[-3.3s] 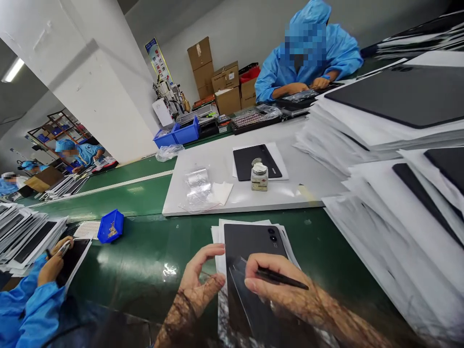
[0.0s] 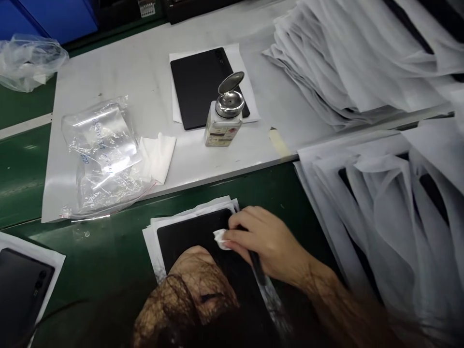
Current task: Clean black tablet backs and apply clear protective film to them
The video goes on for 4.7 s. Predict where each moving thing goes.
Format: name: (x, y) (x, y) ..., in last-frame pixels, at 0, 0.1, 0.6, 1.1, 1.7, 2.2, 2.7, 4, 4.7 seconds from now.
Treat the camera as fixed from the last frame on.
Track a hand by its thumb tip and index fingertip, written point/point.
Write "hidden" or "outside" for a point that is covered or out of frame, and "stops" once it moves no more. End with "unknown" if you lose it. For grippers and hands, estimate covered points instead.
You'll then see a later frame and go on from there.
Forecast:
black tweezers: (257, 268) (272, 248) (270, 251) (275, 209) (260, 114) (259, 293) hidden (298, 244) (270, 219)
small white wipe: (221, 238) (238, 222) (230, 220) (237, 188) (225, 100) (230, 99) stops
clear film sheet: hidden hidden hidden (246, 327) (211, 278) (210, 274) (220, 288) (217, 290) (219, 286)
right hand: (226, 226)/(225, 238) (239, 212)/(237, 221) (235, 215)/(231, 224) (245, 183)/(242, 192) (235, 83)/(231, 96) (222, 261)/(228, 275) unknown

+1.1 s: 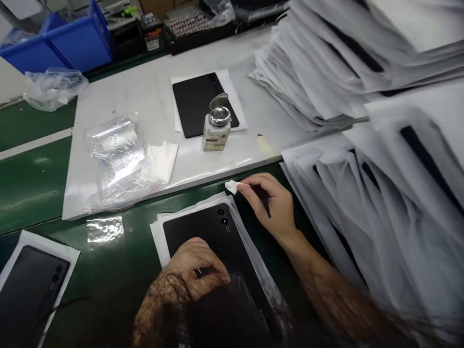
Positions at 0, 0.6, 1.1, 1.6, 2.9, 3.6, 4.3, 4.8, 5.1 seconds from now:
black tweezers: (265, 202) (244, 124) (254, 275) hidden (280, 224) (260, 211) (260, 210) (277, 246) (276, 247)
small white wipe: (231, 186) (216, 114) (220, 114) stops
clear film sheet: (243, 302) (212, 264) (211, 261) (219, 271) stops
left hand: (243, 273)/(230, 278) (207, 235)/(202, 242) (206, 244)/(202, 240) (210, 248)/(206, 248) stops
right hand: (238, 181)/(236, 190) (223, 102)/(221, 110) (221, 250)/(227, 262) unknown

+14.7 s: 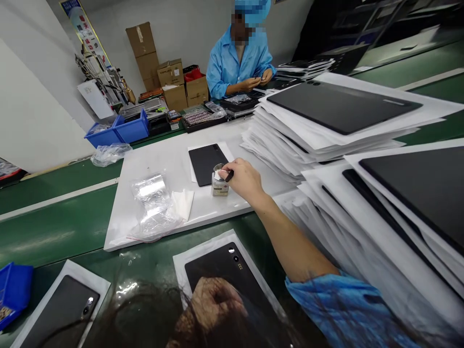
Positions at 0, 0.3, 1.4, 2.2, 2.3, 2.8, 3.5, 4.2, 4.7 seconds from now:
black tweezers: (229, 175) (236, 183) (256, 278) (257, 257) (259, 246) (253, 261) (252, 216) (259, 241) (251, 269)
small white wipe: (220, 174) (221, 177) (230, 258) (236, 243) (239, 234) (228, 251) (229, 208) (234, 228) (230, 253)
clear film sheet: hidden (255, 329) hidden (263, 344) (262, 343) (247, 325) stops
right hand: (221, 170)/(220, 176) (223, 178)/(221, 182) (234, 254)/(235, 265) (237, 239)/(236, 245) (240, 228)/(240, 234) (229, 238)/(228, 246) (232, 208)/(231, 212) (235, 227)/(233, 231) (234, 252)/(234, 262)

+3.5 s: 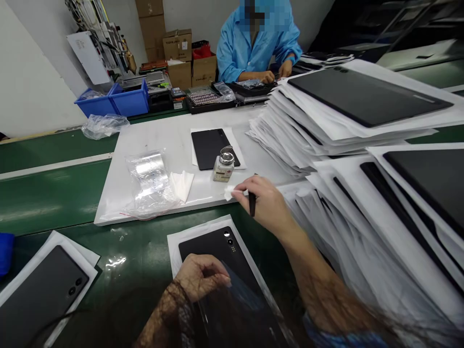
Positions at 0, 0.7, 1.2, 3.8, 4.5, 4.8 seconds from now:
black tweezers: (252, 202) (254, 226) (243, 251) (266, 253) (244, 251) (252, 234)
small white wipe: (229, 192) (231, 212) (224, 235) (240, 230) (221, 236) (236, 220)
right hand: (232, 193)/(231, 196) (233, 211)/(230, 215) (228, 235)/(226, 243) (243, 228)/(240, 233) (223, 231)/(221, 237) (240, 214)/(238, 222)

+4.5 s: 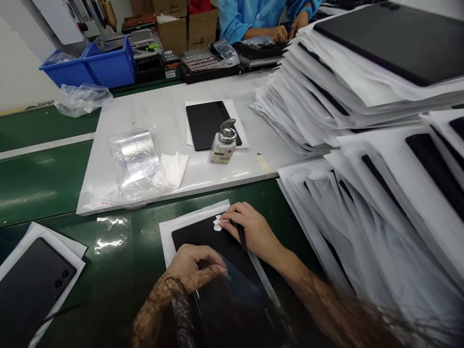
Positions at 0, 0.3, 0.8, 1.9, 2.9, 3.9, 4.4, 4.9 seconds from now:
black tweezers: (242, 237) (250, 218) (250, 146) (298, 262) (276, 278) (278, 278) (279, 261) (258, 223)
small white wipe: (218, 222) (235, 204) (230, 130) stops
clear film sheet: (236, 290) (237, 290) (231, 282) (229, 281) (229, 278) (229, 278) (231, 277) (233, 280)
left hand: (227, 268)/(229, 273) (228, 269)/(227, 274) (229, 272)/(220, 270) (222, 259)/(215, 263) (226, 258)/(222, 267) (223, 259)/(222, 266) (220, 258)/(220, 265) (220, 262)/(221, 268)
right hand: (220, 216)/(218, 223) (238, 198)/(236, 206) (233, 131)/(230, 136) (254, 253)/(264, 263) (236, 257)/(237, 270) (235, 259)/(239, 271) (239, 245)/(249, 253) (238, 215)/(244, 224)

